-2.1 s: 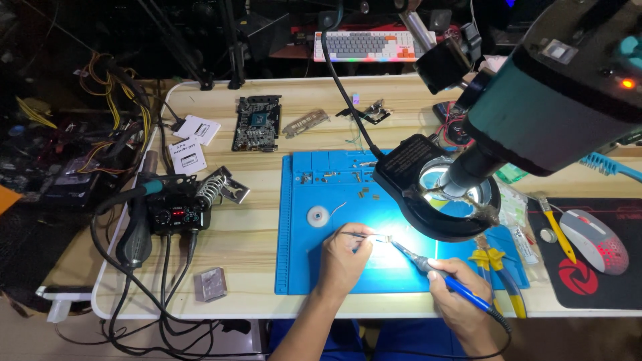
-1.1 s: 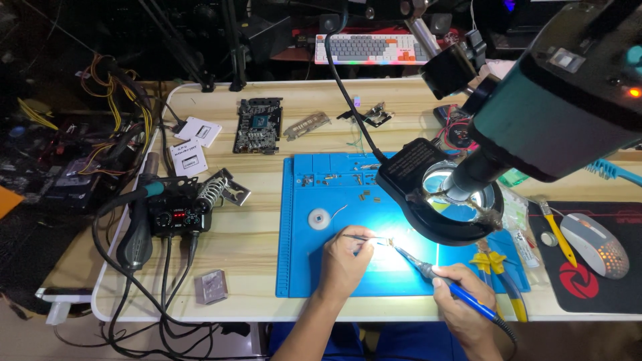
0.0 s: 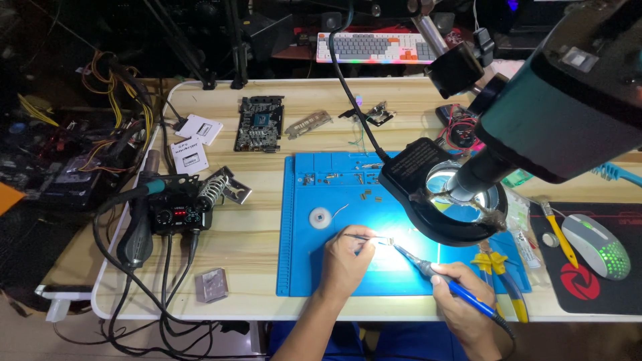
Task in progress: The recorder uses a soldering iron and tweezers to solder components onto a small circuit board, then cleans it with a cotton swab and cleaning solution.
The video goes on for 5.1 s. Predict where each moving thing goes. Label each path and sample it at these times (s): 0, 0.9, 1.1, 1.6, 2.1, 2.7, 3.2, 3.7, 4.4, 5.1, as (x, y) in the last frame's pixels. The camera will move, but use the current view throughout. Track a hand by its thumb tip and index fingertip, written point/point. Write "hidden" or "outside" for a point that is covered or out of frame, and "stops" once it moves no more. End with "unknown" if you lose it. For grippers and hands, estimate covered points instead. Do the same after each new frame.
blue soldering iron: (448, 284) (449, 277) (452, 276) (447, 277) (453, 279) (447, 282) (472, 283) (471, 290) (472, 294) (471, 310)
black tweezers: (363, 237) (362, 237) (363, 239) (363, 241) (358, 236) (357, 236) (363, 240) (367, 237) (356, 235) (343, 233)
left hand: (368, 244)/(370, 238) (367, 244)/(369, 238) (369, 245)/(371, 242) (369, 247)/(371, 241) (368, 241)/(370, 234) (366, 240)/(370, 231) (376, 241)/(376, 235) (374, 241)/(376, 245) (385, 225)/(388, 224) (354, 252)/(345, 213)
right hand: (435, 278)/(433, 269) (437, 272)/(437, 262) (438, 272)/(441, 261) (435, 275)/(435, 262) (436, 273)/(433, 263) (432, 275)/(427, 265) (452, 270)/(454, 262) (449, 274)/(453, 268) (450, 281)/(452, 274) (452, 299)/(464, 293)

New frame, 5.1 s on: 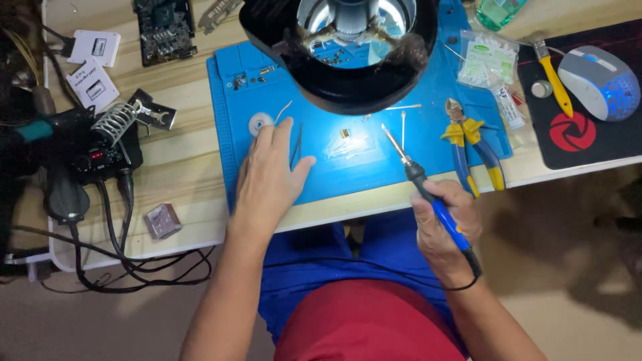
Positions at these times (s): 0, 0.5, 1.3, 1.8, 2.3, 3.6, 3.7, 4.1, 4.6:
blue soldering iron: (435, 202) (333, 251) (94, 290) (15, 216) (5, 148) (29, 130) stops
white cotton swab: (403, 130) (403, 130) (403, 130) (403, 130) (403, 130) (403, 130) (403, 130) (403, 130) (380, 108)
clear bottle with yellow and blue label: (357, 67) (357, 67) (357, 67) (357, 67) (357, 67) (357, 67) (357, 67) (357, 67) outside
left hand: (307, 163)/(289, 120) (345, 290)/(321, 235) (107, 304)/(82, 274) (14, 226)/outside outside (55, 167)/outside (90, 168)/(33, 138) (315, 115)/(309, 82) (365, 51)/(363, 18)
right hand: (417, 194)/(432, 185) (341, 265)/(329, 242) (433, 207)/(449, 184) (410, 174)/(428, 167) (405, 193)/(421, 176) (428, 132)/(428, 116) (433, 124)/(435, 113) (398, 121)/(413, 124) (410, 134)/(414, 141)

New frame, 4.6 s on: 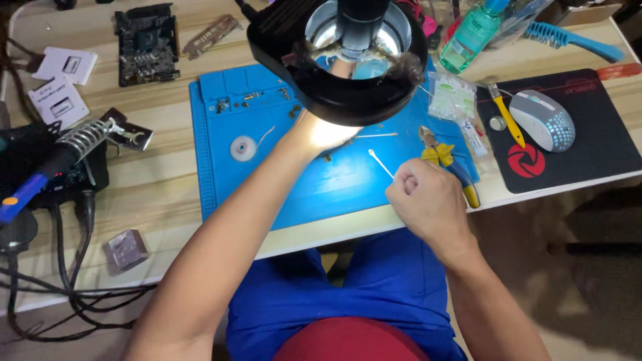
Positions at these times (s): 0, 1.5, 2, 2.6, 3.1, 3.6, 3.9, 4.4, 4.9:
black tweezers: (275, 183) (275, 183) (275, 183) (275, 183) (275, 183) (269, 168) (278, 165) (286, 161) (284, 157)
white cotton swab: (382, 164) (435, 114) (473, 88) (409, 168) (358, 167) (367, 161) (363, 161) (359, 165) (344, 155)
clear bottle with yellow and blue label: (369, 72) (392, 104) hidden hidden (369, 104) stops
left hand: (357, 110)/(354, 83) (371, 106)/(359, 81) (382, 114)/(366, 71) (381, 123)/(348, 58) (275, 188)/(263, 179) (282, 185)/(280, 167) (299, 170)/(296, 152) stops
right hand: (400, 182)/(403, 189) (439, 111)/(447, 105) (501, 104)/(500, 83) (425, 170)/(421, 178) (374, 165)/(372, 165) (381, 163)/(367, 157) (381, 163)/(367, 156) (370, 170)/(362, 159) (355, 156)/(347, 151)

